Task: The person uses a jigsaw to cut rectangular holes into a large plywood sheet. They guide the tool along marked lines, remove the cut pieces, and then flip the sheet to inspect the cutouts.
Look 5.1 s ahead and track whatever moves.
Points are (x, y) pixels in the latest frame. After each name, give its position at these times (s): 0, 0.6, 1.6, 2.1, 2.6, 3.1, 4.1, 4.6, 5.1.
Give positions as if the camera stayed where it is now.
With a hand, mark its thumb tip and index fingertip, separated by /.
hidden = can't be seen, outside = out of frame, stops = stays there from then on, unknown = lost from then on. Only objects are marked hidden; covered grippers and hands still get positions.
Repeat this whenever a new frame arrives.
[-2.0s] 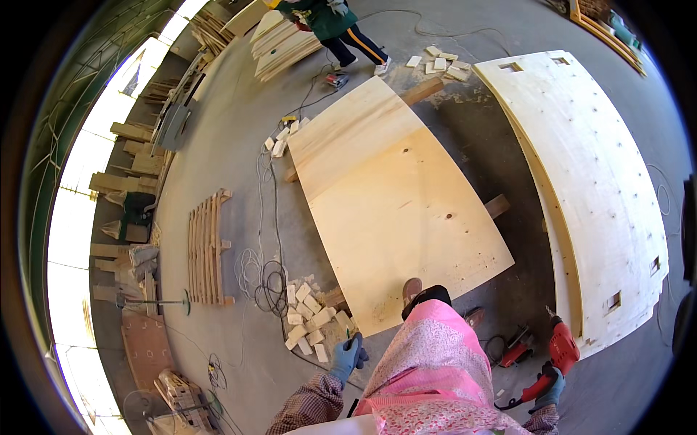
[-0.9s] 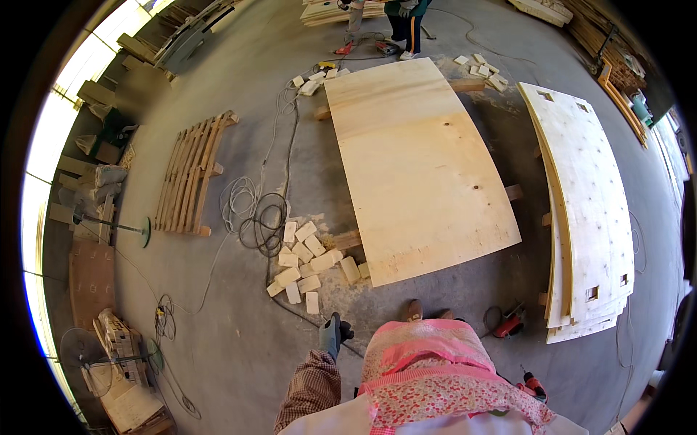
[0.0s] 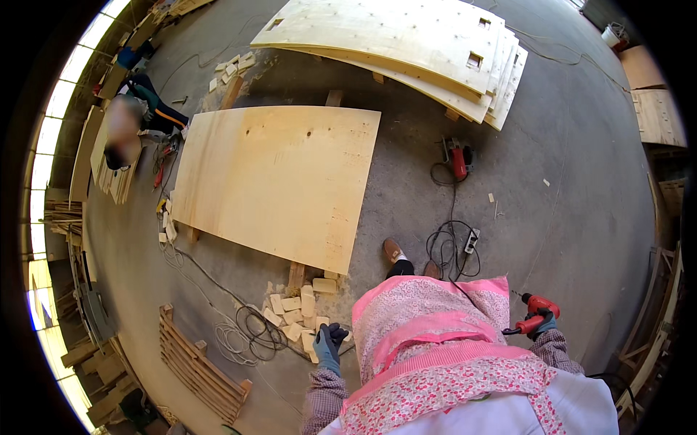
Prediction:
red electric drill: (540, 310) (517, 318) (490, 268) stops
green pencil: hidden (367, 279) (415, 288) (407, 281) (379, 277) hidden hidden hidden hidden
left hand: (323, 326)/(336, 326) (382, 286)/(386, 296) (430, 303)/(436, 296) (421, 294)/(425, 288) (390, 285)/(393, 291) (353, 324)/(363, 331) (331, 340)/(327, 332) (326, 247)/(327, 244) (338, 249)/(339, 253)
right hand: (540, 308)/(536, 311) (515, 331)/(518, 329) (486, 285)/(489, 276) (478, 321)/(481, 319) (453, 284)/(450, 280) (483, 265)/(480, 263) (460, 237)/(457, 236) (478, 308)/(479, 307) (475, 248)/(475, 247)

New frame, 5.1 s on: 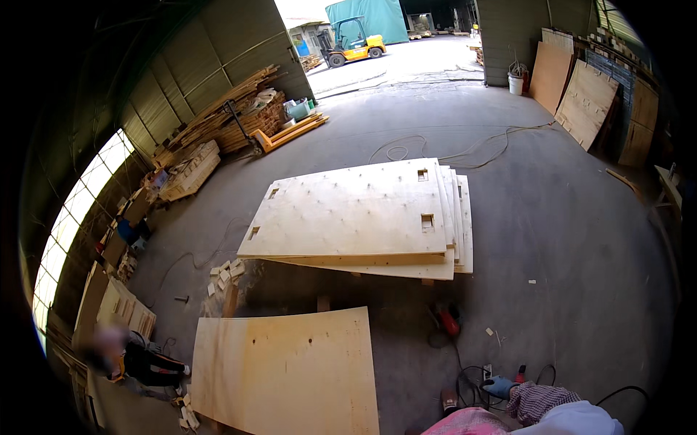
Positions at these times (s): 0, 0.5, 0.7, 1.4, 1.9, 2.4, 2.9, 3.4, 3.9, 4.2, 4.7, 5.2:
red and gray jigsaw: (446, 319) (446, 319) (446, 319) (446, 319) (446, 319) (453, 316) (440, 313) (392, 316) (364, 323) stops
green pencil: hidden hidden hidden hidden hidden (345, 387) (348, 384) (327, 388) stops
left hand: (362, 434)/outside outside outside outside (363, 423)/(351, 423) (355, 383)/(345, 380) (361, 379)/(349, 376) (337, 381)/(326, 382) unknown
right hand: (483, 389)/(484, 387) (506, 387)/(506, 387) (493, 381)/(492, 382) (474, 361)/(476, 357) (480, 351)/(482, 351) (469, 308)/(472, 306) (461, 306)/(462, 307) (412, 310)/(408, 305) (379, 320)/(376, 313) (384, 322)/(379, 316) (380, 321)/(375, 315) (374, 320)/(370, 315)

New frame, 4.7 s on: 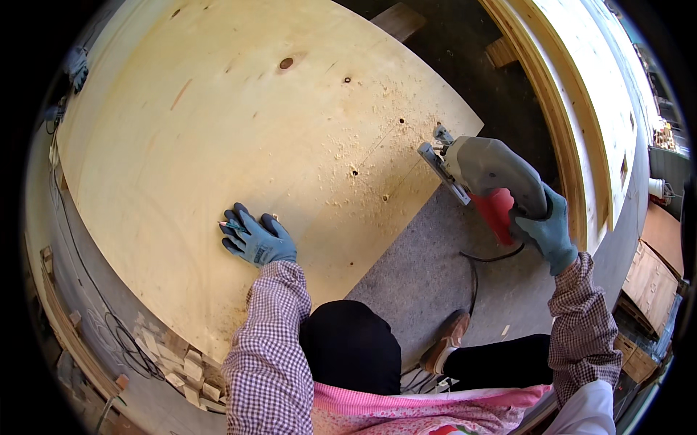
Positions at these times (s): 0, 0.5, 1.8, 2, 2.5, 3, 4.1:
red and gray jigsaw: (487, 182) (475, 172) (471, 159) (469, 155) (464, 150) (459, 143) (453, 132)
right hand: (517, 219)/(518, 189) (504, 196)/(499, 169) (498, 171)/(495, 158) (496, 167)/(493, 156) (490, 161)/(488, 151) (485, 154)/(482, 144) (477, 141)/(475, 129)

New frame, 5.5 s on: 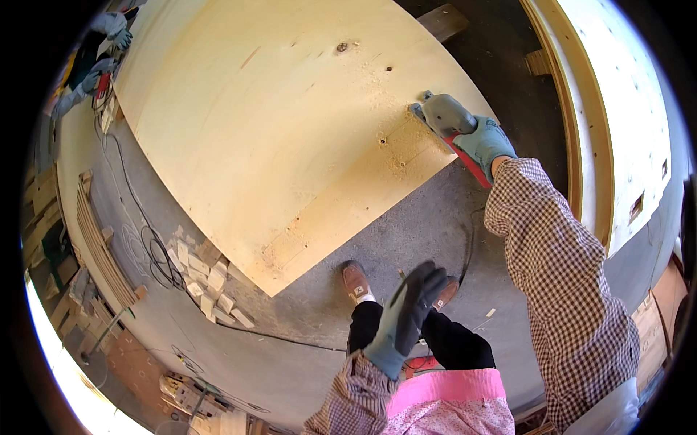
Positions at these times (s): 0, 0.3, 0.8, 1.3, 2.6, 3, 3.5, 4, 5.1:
red and gray jigsaw: (451, 125) (450, 132) (452, 128) (452, 111) (450, 98) (447, 101) (444, 106) (439, 109) (426, 121)
green pencil: (402, 276) (414, 258) (431, 230) (424, 222) (429, 210) (427, 209) (427, 208) (425, 209) (421, 212)
left hand: (408, 277)/(422, 261) (427, 263)/(441, 247) (452, 227)/(455, 215) (460, 221)/(443, 205) (466, 211)/(452, 196) (465, 210)/(450, 195) (465, 212)/(449, 195) (462, 212)/(447, 196) (459, 218)/(442, 198)
right hand: (450, 142)/(461, 129) (458, 146)/(466, 129) (465, 142)/(476, 131) (484, 122)/(474, 94) (489, 104)/(472, 90) (483, 111)/(470, 97) (480, 118)/(465, 101) (476, 119)/(460, 104) (463, 126)/(446, 113)

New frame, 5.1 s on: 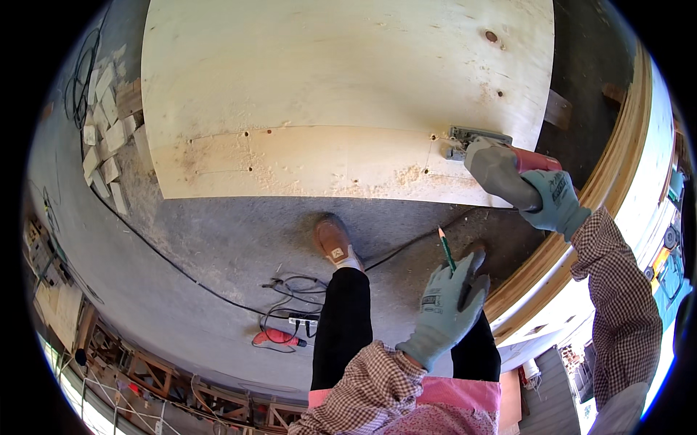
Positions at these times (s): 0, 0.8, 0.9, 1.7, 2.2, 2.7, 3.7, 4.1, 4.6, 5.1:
red and gray jigsaw: (500, 169) (488, 166) (487, 166) (479, 163) (478, 163) (475, 157) (539, 234) (526, 215) (511, 208) (510, 206)
green pencil: (446, 249) (442, 253) (442, 253) (442, 251) (441, 252) (434, 253) (446, 284) (442, 280) (437, 276) (434, 277)
left hand: (482, 287)/(479, 257) (478, 289)/(474, 259) (479, 289)/(474, 258) (482, 288)/(473, 256) (478, 286)/(469, 257) (471, 284)/(463, 257) (465, 307)/(461, 286) (469, 304)/(463, 284) (466, 299)/(458, 280) (464, 302)/(456, 281)
right hand: (523, 207)/(523, 185) (516, 203)/(515, 181) (515, 202)/(513, 180) (506, 199)/(505, 179) (503, 198)/(503, 177) (506, 189)/(503, 161) (558, 270)/(568, 245) (549, 252)/(554, 226) (530, 240)/(529, 219) (529, 239)/(529, 223)

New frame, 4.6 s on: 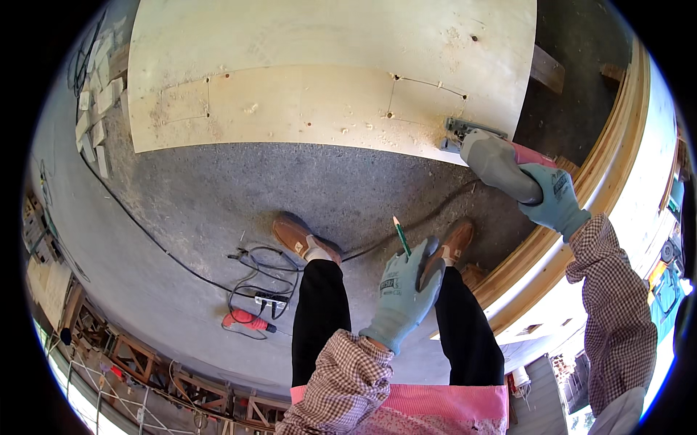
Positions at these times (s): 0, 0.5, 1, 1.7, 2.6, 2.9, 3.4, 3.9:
red and gray jigsaw: (497, 161) (496, 160) (494, 160) (486, 158) (470, 153) (466, 152) (454, 149) (443, 146)
green pencil: (402, 236) (396, 235) (392, 236) (387, 233) (381, 232) (380, 233) (378, 235) (389, 247)
left hand: (439, 269)/(430, 244) (435, 270)/(426, 242) (431, 272)/(423, 244) (426, 270)/(419, 240) (422, 273)/(414, 240) (420, 274)/(413, 242) (420, 275)/(408, 241) (429, 291)/(409, 247)
right hand: (522, 201)/(519, 175) (521, 201)/(520, 180) (518, 201)/(518, 179) (513, 199)/(511, 177) (498, 195)/(497, 173) (492, 193)/(491, 173) (482, 192)/(481, 169) (472, 190)/(472, 166)

